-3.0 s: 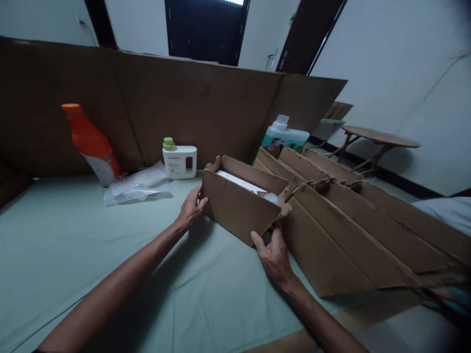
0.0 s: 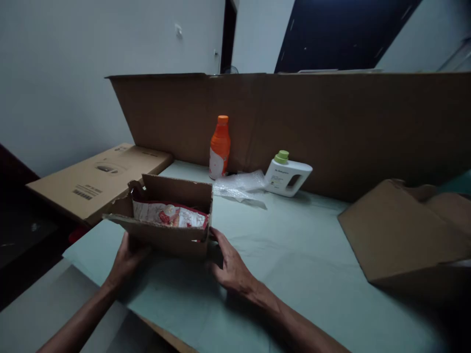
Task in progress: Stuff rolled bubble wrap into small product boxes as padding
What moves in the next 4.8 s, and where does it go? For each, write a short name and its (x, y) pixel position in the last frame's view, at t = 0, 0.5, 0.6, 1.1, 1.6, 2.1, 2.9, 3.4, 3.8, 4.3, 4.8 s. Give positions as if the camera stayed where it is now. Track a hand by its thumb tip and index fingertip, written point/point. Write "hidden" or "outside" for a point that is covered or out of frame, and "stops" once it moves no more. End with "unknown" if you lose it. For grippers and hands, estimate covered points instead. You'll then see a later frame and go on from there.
cardboard box containing a red and white pouch: (168, 218) (208, 229) (206, 232) (205, 227) (221, 224) (257, 194) stops
clear bubble wrap strip: (240, 183) (238, 184) (239, 184) (294, 198) (317, 255) (317, 255) (269, 291) (241, 328) (242, 281) (240, 279) (243, 293)
left hand: (149, 240)/(140, 225) (181, 246)/(175, 249) (179, 247)/(171, 255) (181, 247)/(176, 244) (187, 244)/(186, 233) (221, 212)/(221, 212) (223, 268)/(220, 244) (204, 279)/(209, 258) (213, 246)/(210, 221) (207, 271)/(209, 248) (209, 250)/(212, 248)
right hand: (213, 263)/(209, 227) (246, 197)/(240, 197) (241, 191)/(236, 193) (309, 185)/(303, 184) (252, 266)/(254, 234) (270, 223)/(273, 211) (273, 335)/(265, 300) (277, 317)/(269, 302) (274, 261)/(267, 243) (272, 277)/(267, 256) (265, 302)/(256, 276)

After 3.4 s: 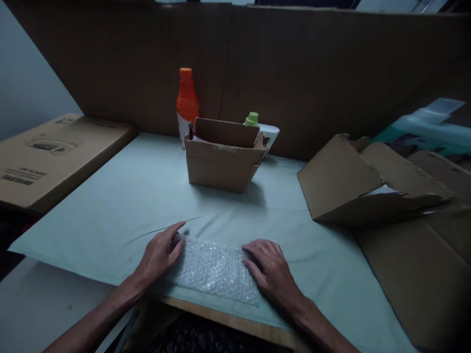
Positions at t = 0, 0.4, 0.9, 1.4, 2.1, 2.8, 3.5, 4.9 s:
clear bubble wrap strip: (215, 269) (216, 235) (215, 233) (217, 244) (209, 234) (202, 238) (201, 239) (264, 141)
left hand: (181, 240)/(185, 222) (187, 211)/(182, 188) (185, 233)/(186, 214) (185, 215)/(188, 213) (197, 267)/(208, 241) (195, 258)/(202, 236) (190, 240)/(193, 223) (211, 166)/(219, 165)
right hand: (245, 255)/(239, 246) (243, 214)/(238, 200) (243, 227)/(239, 212) (235, 246)/(228, 229) (232, 252)/(222, 252) (215, 251)/(207, 251) (212, 241)/(207, 228) (272, 149)/(268, 143)

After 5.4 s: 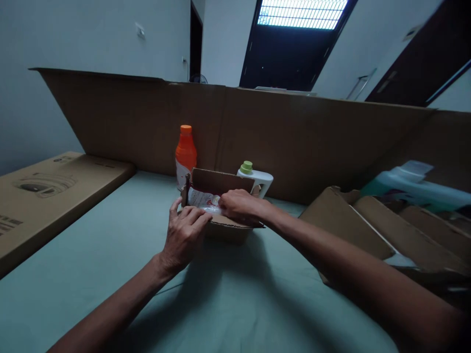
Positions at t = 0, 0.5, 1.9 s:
cardboard box containing a red and white pouch: (219, 206) (222, 210) (197, 265)
left hand: (206, 218)/(213, 217) (184, 213)/(170, 189) (130, 281)/(140, 241)
right hand: (226, 210)/(224, 214) (265, 216)/(264, 206) (250, 314)/(253, 270)

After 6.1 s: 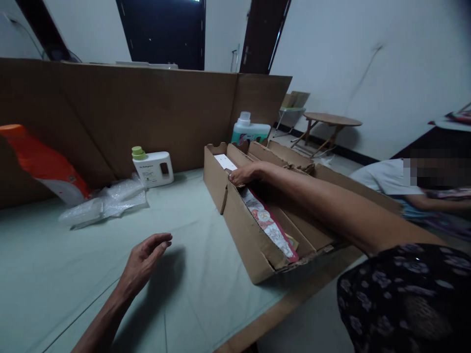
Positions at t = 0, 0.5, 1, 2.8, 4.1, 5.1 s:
clear bubble wrap strip: hidden (214, 174) (107, 175) hidden (96, 180) (96, 180)
left hand: (170, 241)/(171, 237) (194, 229)/(162, 189) (134, 179)/(115, 168) unknown

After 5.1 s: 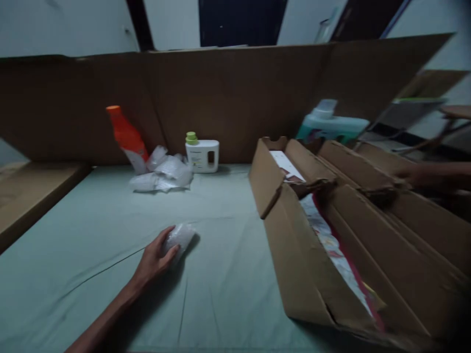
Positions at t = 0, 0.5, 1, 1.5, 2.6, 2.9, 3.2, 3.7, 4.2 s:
cardboard box containing a red and white pouch: (324, 260) (324, 260) (324, 260) (324, 260) (324, 260) (324, 260) (324, 260) (295, 246) (147, 250)
loosely rolled bubble wrap strip: (180, 238) (179, 243) (149, 249) (106, 236) (158, 169) (154, 172) stops
long curled bubble wrap strip: hidden hidden (264, 91) (160, 156) stops
left hand: (177, 244)/(175, 229) (177, 259)/(178, 235) (148, 256)/(155, 237) (109, 243)/(118, 228) (165, 180)/(161, 166) (150, 225)/(152, 212) (143, 235)/(149, 224) (154, 254)/(161, 246) (127, 274)/(123, 241)

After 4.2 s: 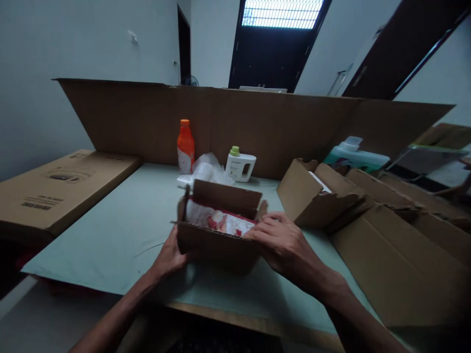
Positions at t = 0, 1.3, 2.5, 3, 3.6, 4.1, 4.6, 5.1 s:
cardboard box containing a red and white pouch: (219, 227) (229, 217) (232, 198) (232, 198) (232, 198) (232, 198) (224, 188) (220, 188)
loosely rolled bubble wrap strip: (203, 173) (204, 171) (215, 249) (221, 249) (231, 242) (268, 271) (268, 271) (266, 276)
left hand: (194, 247)/(186, 223) (200, 170)/(197, 171) (205, 245)/(197, 246) (216, 249)/(205, 234) (236, 267)/(250, 253) (216, 241)/(212, 216) (200, 209)/(194, 194) (237, 261)/(235, 260)
right hand: (259, 237)/(247, 241) (250, 240)/(248, 227) (271, 241)/(264, 234) unknown

